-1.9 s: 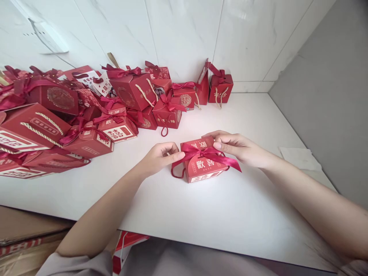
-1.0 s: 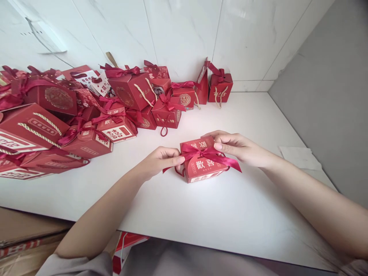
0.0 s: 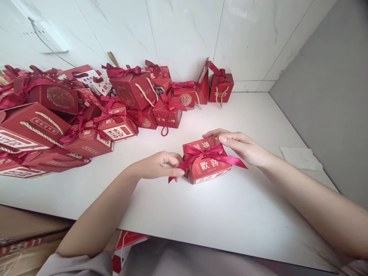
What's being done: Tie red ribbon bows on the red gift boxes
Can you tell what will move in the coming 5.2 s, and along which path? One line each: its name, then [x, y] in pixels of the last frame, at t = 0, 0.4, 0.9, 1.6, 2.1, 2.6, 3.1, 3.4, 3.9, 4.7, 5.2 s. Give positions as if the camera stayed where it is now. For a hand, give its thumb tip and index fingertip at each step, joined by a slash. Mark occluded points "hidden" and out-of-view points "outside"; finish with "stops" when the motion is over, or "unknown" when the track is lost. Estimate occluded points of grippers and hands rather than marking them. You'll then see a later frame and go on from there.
red gift box with ribbon bow and white double-happiness label: [205, 160] [205, 161] [207, 162] [202, 130] [210, 134] [203, 131] [203, 127] stops
left hand: [185, 173]/[177, 182] [183, 172]/[181, 162] [207, 182]/[184, 135] [195, 142]/[189, 113] [194, 150]/[193, 116] [193, 151]/[194, 120] [191, 142]/[189, 115] [191, 142]/[190, 117] [191, 142]/[191, 122] stops
right hand: [219, 137]/[208, 148] [229, 132]/[217, 147] [222, 133]/[215, 151] [211, 145]/[209, 126] unknown

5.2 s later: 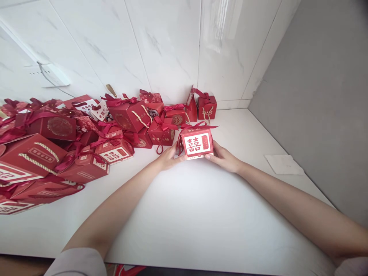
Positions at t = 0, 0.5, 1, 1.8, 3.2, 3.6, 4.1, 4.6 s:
red gift box with ribbon bow and white double-happiness label: [197, 143] [197, 143] [197, 143] [190, 138] [193, 144] stops
left hand: [188, 157]/[187, 140] [188, 158]/[187, 141] [189, 157]/[188, 140] [175, 145]/[187, 143] [181, 145]/[185, 138] [184, 149]/[187, 138] stops

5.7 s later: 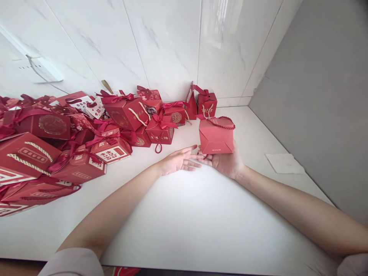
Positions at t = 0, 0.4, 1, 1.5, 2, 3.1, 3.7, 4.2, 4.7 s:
red gift box with ribbon bow and white double-happiness label: [216, 136] [215, 136] [205, 146] [194, 145] stops
left hand: [191, 151]/[199, 146] [193, 154]/[200, 147] [184, 150]/[190, 134] [182, 143]/[187, 138] stops
right hand: [228, 134]/[206, 141] [227, 134]/[207, 141] [209, 151]/[211, 135] [208, 150]/[204, 134] stops

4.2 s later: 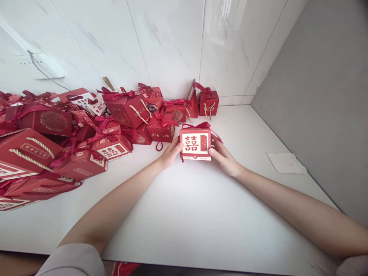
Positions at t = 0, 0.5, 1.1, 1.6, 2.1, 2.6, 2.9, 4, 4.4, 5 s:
red gift box with ribbon bow and white double-happiness label: [195, 143] [195, 143] [196, 144] [195, 145] [195, 145] [195, 146] [195, 146] [198, 151] [197, 151] [190, 153]
left hand: [182, 143]/[188, 137] [182, 142]/[188, 137] [182, 143]/[188, 136] [183, 145]/[187, 136] [183, 145]/[187, 136] [184, 145]/[187, 136] [183, 145]/[187, 136] [163, 130]/[175, 150] [186, 147]/[184, 127] [180, 139]/[177, 141]
right hand: [209, 148]/[206, 131] [209, 149]/[205, 133] [209, 149]/[206, 132] [208, 151]/[205, 132] [208, 151]/[205, 131] [208, 151]/[205, 131] [208, 151]/[205, 132] [215, 141]/[216, 139] [218, 143]/[218, 141] [210, 147]/[210, 143]

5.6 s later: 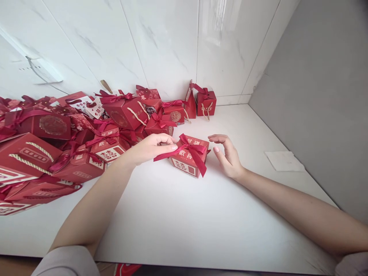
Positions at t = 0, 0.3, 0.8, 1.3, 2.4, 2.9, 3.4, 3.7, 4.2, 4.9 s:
red gift box with ribbon bow and white double-happiness label: [190, 156] [191, 156] [189, 157] [200, 167] [199, 168] [200, 169] [200, 169] [202, 169] stops
left hand: [178, 146]/[171, 152] [181, 149]/[173, 154] [183, 163]/[174, 159] [184, 169]/[177, 166] [188, 170]/[180, 175] [186, 178]/[176, 178] [185, 177]/[175, 177] [186, 175]/[177, 176] [185, 177]/[177, 177] [173, 190]/[165, 189]
right hand: [216, 148]/[210, 141] [208, 160]/[205, 148] [210, 153]/[202, 150] [208, 150]/[214, 160] [208, 158]/[212, 167] [208, 156]/[214, 167] [207, 156]/[215, 166] [209, 152]/[220, 166] [206, 154]/[222, 166] [214, 144]/[219, 166]

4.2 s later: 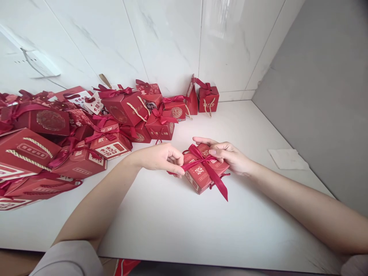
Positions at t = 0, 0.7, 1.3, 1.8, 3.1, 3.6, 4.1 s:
red gift box with ribbon bow and white double-happiness label: [204, 167] [204, 169] [205, 168] [207, 167] hidden [194, 149] [193, 142]
left hand: [187, 175]/[178, 174] [174, 187]/[165, 186] [183, 191]/[179, 188] [189, 186]/[186, 186] unknown
right hand: [208, 151]/[224, 163] [216, 141]/[222, 163] [215, 141]/[223, 161] [217, 139]/[225, 159] [224, 134]/[207, 136] [212, 144]/[206, 130] [209, 142]/[208, 133]

